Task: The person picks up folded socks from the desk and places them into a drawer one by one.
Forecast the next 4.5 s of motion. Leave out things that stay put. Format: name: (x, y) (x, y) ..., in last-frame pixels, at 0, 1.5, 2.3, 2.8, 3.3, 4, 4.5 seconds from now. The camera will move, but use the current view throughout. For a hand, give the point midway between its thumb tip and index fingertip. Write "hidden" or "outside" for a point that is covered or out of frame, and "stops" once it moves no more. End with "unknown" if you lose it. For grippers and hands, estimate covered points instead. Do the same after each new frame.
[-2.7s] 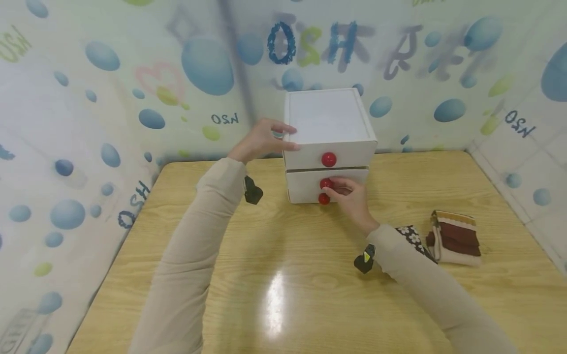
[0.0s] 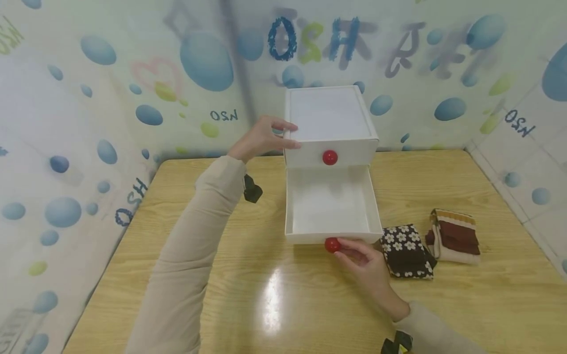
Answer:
right hand: (334, 250) (364, 264) (403, 223) (394, 225) (392, 229) (387, 231) (387, 234)

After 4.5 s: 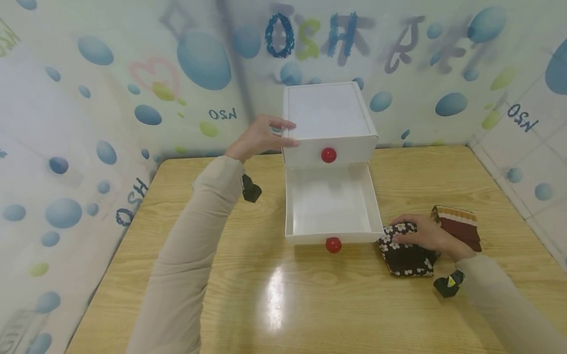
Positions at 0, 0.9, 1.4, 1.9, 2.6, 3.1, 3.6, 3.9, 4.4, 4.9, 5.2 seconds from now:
folded black floral socks: (408, 250) (407, 251) (405, 250) (407, 251) (420, 230) (422, 206) (386, 192) (365, 186) (339, 190) (329, 198) (325, 201)
right hand: (387, 232) (389, 229) (391, 229) (396, 228) (415, 207) (419, 184) (381, 171) (359, 166) (334, 170) (323, 178) (320, 182)

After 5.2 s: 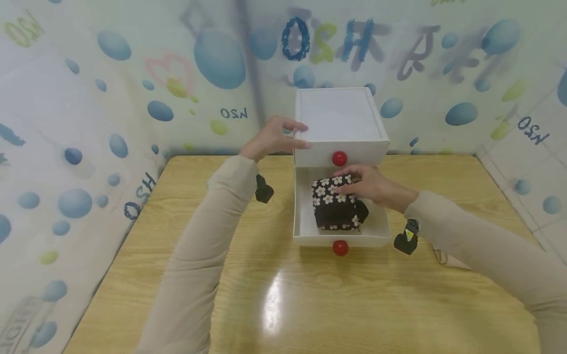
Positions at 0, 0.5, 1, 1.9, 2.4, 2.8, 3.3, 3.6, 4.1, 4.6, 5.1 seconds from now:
right hand: (331, 184) (329, 187) (329, 188) (340, 180) (355, 184) (366, 208) (363, 237) (354, 252) (347, 259) (343, 256) (340, 252)

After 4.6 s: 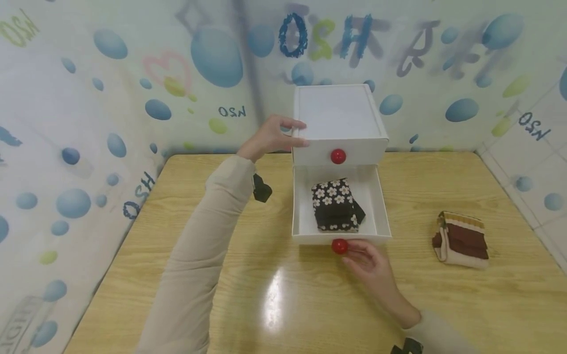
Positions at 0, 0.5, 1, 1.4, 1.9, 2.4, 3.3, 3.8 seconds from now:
white drawer with red knob: (339, 239) (340, 239) (340, 238) (341, 228) (341, 214) (337, 197) (335, 183) (334, 177)
right hand: (342, 255) (339, 251) (339, 250) (340, 239) (340, 223) (336, 206) (332, 186) (331, 180)

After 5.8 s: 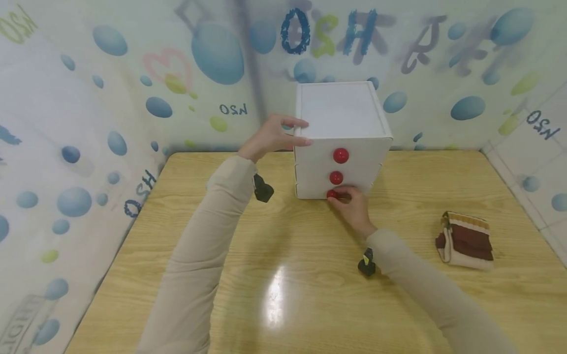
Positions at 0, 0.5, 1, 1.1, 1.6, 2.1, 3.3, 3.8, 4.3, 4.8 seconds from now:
white drawer with red knob: (332, 193) (332, 193) (332, 193) (333, 193) (332, 193) (334, 202) (339, 233) (339, 242) (339, 244) (338, 248)
right hand: (327, 195) (327, 196) (327, 197) (327, 197) (328, 197) (328, 208) (335, 240) (335, 250) (337, 254) (336, 256)

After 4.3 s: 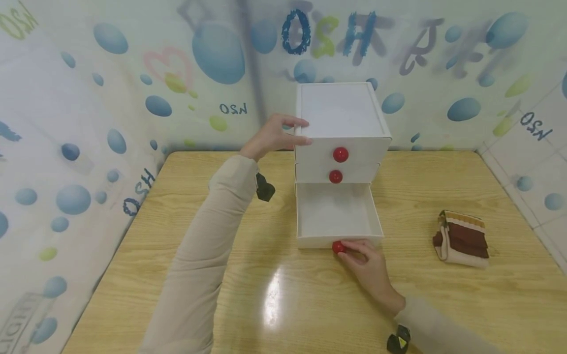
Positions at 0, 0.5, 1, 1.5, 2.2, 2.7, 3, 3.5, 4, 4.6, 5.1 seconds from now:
right hand: (336, 251) (335, 253) (341, 256) (382, 240) (449, 204) (461, 210) (461, 210) (461, 215) stops

